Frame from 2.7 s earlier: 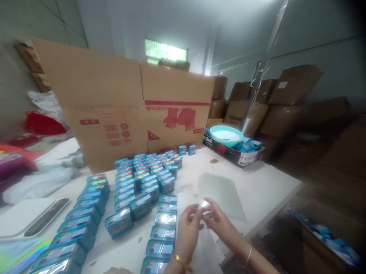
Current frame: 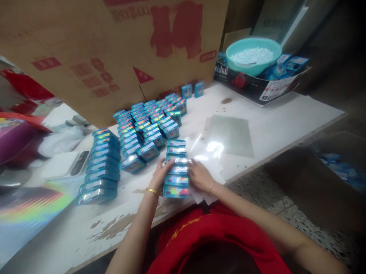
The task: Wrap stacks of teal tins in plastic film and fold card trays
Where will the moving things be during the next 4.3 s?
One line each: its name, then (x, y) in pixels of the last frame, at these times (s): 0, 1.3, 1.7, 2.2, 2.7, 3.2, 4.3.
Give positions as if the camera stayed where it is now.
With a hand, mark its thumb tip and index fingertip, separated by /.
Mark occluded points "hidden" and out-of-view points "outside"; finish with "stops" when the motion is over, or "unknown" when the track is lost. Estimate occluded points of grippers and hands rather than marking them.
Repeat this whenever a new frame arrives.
tray of teal tins: hidden (177, 202) (179, 194) (181, 188) (187, 186) (181, 185) (181, 185)
clear plastic film sleeve: (203, 156) (202, 157) (200, 152) (199, 149) (198, 146) (194, 145) (191, 139)
right hand: (189, 172)/(183, 164) (190, 161)/(185, 157) (189, 156)/(185, 153) (190, 151)/(185, 150) (193, 147)/(187, 147) (202, 165)/(201, 152) (199, 154)/(200, 159)

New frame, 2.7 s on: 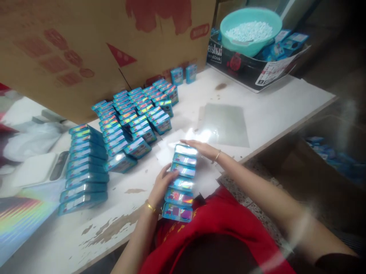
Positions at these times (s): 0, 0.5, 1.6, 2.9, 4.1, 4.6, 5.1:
tray of teal tins: (181, 183) (175, 182) (175, 182) (175, 182) (167, 202) (168, 174) (166, 173)
clear plastic film sleeve: (192, 139) (187, 138) (184, 131) (179, 147) (167, 201) (167, 173) (167, 172)
left hand: (179, 170)/(176, 162) (170, 152)/(168, 144) (169, 143)/(166, 150) (162, 168)/(160, 173) unknown
right hand: (186, 141)/(180, 141) (197, 159)/(195, 145) (193, 149)/(194, 153) (188, 170)/(190, 174) (198, 211)/(201, 213) (207, 160)/(204, 168) (196, 165)/(200, 171)

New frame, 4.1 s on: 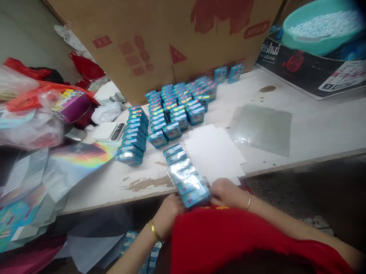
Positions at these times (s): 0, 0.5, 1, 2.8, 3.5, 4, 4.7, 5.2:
tray of teal tins: (186, 177) (194, 150) (192, 151) hidden outside hidden hidden hidden
clear plastic film sleeve: (186, 177) (193, 151) (193, 151) hidden outside hidden hidden hidden
right hand: (212, 193)/(214, 197) (233, 150)/(228, 159) (221, 150)/(223, 159) outside outside (151, 272)/(154, 264) (236, 186)/(228, 166) (238, 195)/(227, 167)

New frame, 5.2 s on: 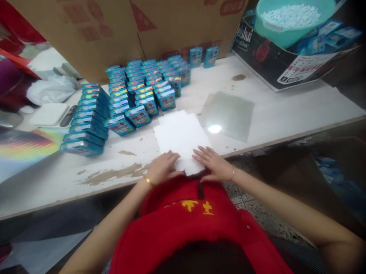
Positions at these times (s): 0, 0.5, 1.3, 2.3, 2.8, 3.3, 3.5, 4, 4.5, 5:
white and teal card tray blank: (182, 140) (178, 141) (178, 145) (149, 168) (155, 162) (161, 155) (162, 144) (163, 140) (165, 138) (169, 137)
left hand: (181, 171)/(178, 158) (171, 161)/(174, 163) (163, 179)/(171, 172) (169, 182)/(175, 177) unknown
right hand: (200, 180)/(192, 155) (199, 178)/(193, 150) (196, 175)/(189, 165) unknown

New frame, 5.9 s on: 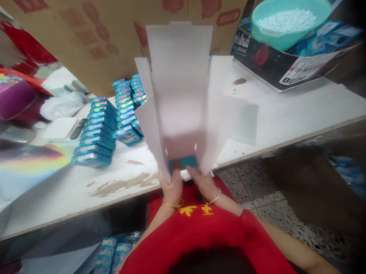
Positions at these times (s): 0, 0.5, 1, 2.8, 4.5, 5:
white and teal card tray blank: (182, 107) (181, 136) (177, 143) (190, 152) (188, 161) (175, 162)
left hand: (179, 167)/(174, 156) (184, 167)/(175, 159) (173, 164)/(154, 149) (189, 169)/(184, 170) (206, 166)/(210, 162) (193, 167)/(198, 168)

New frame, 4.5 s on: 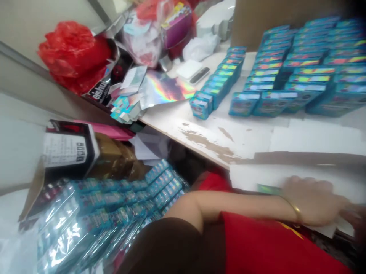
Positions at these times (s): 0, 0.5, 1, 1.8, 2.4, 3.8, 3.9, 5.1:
white and teal card tray blank: (297, 175) (281, 163) (280, 155) (307, 160) (309, 160) (311, 152) (305, 153) (320, 146)
left hand: (339, 208)/(347, 208) (319, 192)/(316, 197) (301, 174)/(300, 175) (289, 172)/(302, 169) (296, 177)/(303, 176) (276, 172)/(311, 175) (264, 156)/(286, 167) (293, 171)/(276, 140)

